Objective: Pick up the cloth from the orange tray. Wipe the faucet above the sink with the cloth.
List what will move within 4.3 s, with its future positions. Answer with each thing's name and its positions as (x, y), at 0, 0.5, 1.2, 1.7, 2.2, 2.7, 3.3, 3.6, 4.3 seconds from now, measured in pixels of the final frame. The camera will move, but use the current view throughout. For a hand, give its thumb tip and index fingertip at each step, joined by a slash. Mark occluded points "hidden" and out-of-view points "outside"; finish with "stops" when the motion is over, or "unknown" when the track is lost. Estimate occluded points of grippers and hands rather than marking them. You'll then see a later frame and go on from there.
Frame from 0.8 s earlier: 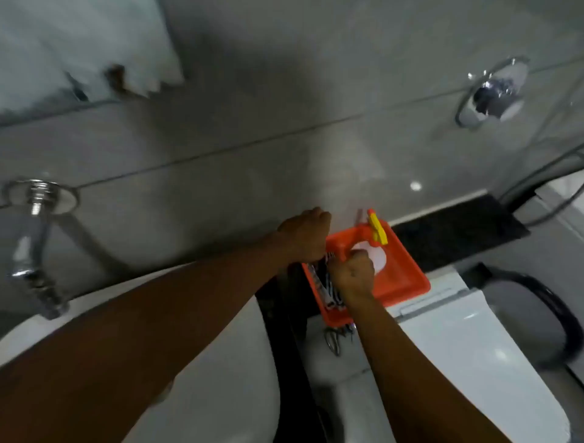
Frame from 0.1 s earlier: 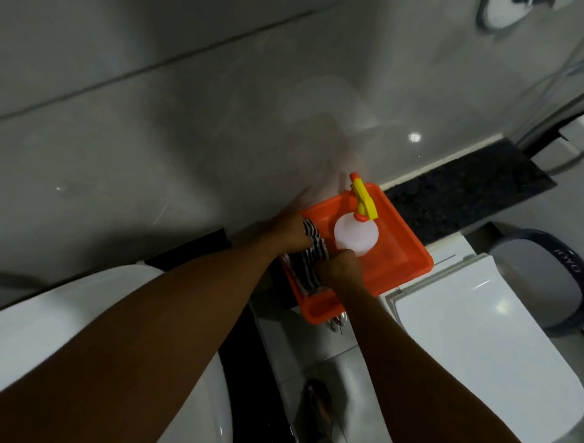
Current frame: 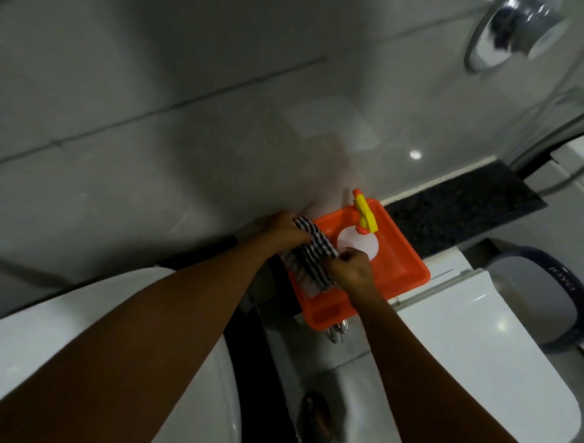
black and white striped cloth: (312, 253) (75, 216) outside outside outside outside outside outside outside
left hand: (309, 240)/(304, 229) (19, 213)/(54, 190) outside outside outside outside outside outside outside
right hand: (325, 257)/(328, 258) (67, 182)/(78, 170) outside (4, 162)/outside (7, 163)/outside (11, 164)/outside (14, 164)/outside (10, 165)/outside (16, 167)/outside

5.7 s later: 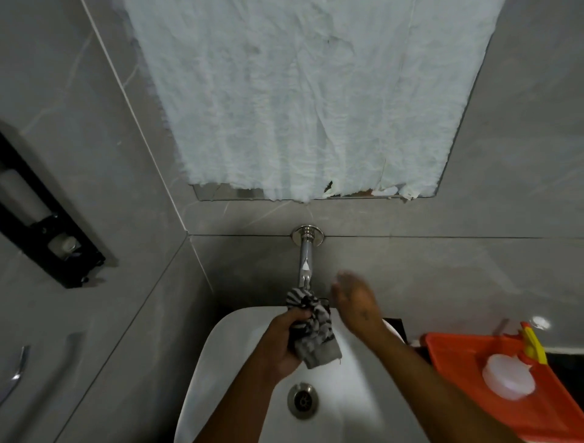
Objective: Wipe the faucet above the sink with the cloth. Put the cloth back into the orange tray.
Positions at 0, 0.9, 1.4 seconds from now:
black and white striped cloth: (313, 328) (459, 352) (468, 381)
left hand: (314, 314)/(323, 313) (453, 328)/(442, 320) (472, 363)/(456, 353)
right hand: (331, 277)/(340, 278) (478, 369)/(473, 362) (475, 388)/(474, 390)

